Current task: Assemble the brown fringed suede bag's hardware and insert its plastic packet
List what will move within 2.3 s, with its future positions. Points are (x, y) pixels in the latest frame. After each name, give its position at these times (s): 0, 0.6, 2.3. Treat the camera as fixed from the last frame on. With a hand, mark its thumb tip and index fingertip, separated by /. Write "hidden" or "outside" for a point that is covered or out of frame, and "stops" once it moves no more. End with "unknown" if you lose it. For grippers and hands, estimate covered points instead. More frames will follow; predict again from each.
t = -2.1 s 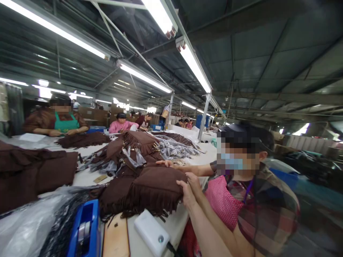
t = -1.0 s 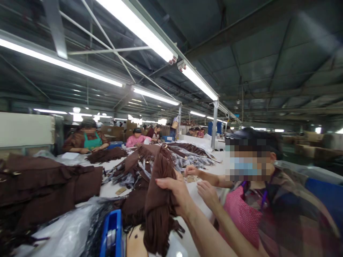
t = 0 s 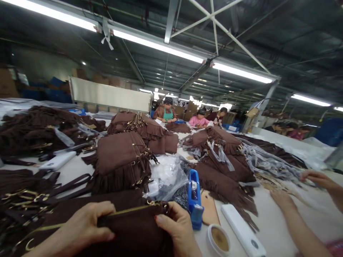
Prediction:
brown fringed suede bag: (129, 234) (112, 241) (117, 222)
left hand: (114, 230)/(110, 230) (131, 230)/(130, 226) (156, 223)/(158, 223)

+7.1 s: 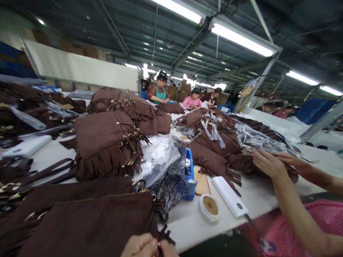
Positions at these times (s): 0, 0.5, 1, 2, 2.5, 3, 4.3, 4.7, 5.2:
brown fringed suede bag: (96, 227) (94, 216) (90, 229) (88, 236) (77, 229) (65, 220) stops
brown strap with gold clasp: hidden hidden hidden (157, 219) (146, 220) (132, 221) (127, 212) stops

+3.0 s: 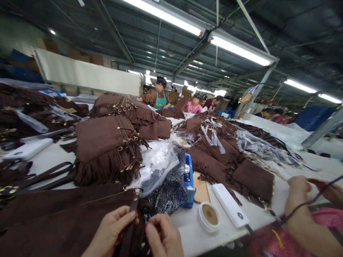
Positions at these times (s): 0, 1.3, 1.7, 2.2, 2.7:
brown strap with gold clasp: (130, 227) (125, 217) stops
left hand: (140, 212)/(136, 224) (136, 165)/(136, 171) (137, 167)/(136, 174) (134, 168)/(135, 174) (132, 168)/(133, 175)
right hand: (147, 224)/(144, 229) (161, 184)/(160, 198) (150, 176)/(153, 171) (148, 170)/(152, 176) (150, 172)/(152, 178)

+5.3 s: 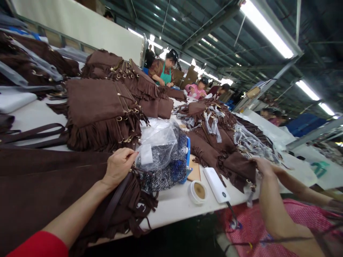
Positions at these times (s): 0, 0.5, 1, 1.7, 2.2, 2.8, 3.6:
clear plastic bag: (157, 145) (159, 140) (158, 140) (157, 145) (156, 142) (158, 142) (164, 138)
small white plastic packet: (146, 155) (146, 155) (146, 155) (146, 155) (146, 155) (142, 157) (153, 157)
left hand: (138, 152)/(137, 158) (139, 152)/(139, 157) (136, 152)/(136, 157) (136, 155)/(136, 158) (134, 154)/(136, 159) (134, 154)/(135, 159) (142, 162)/(152, 160)

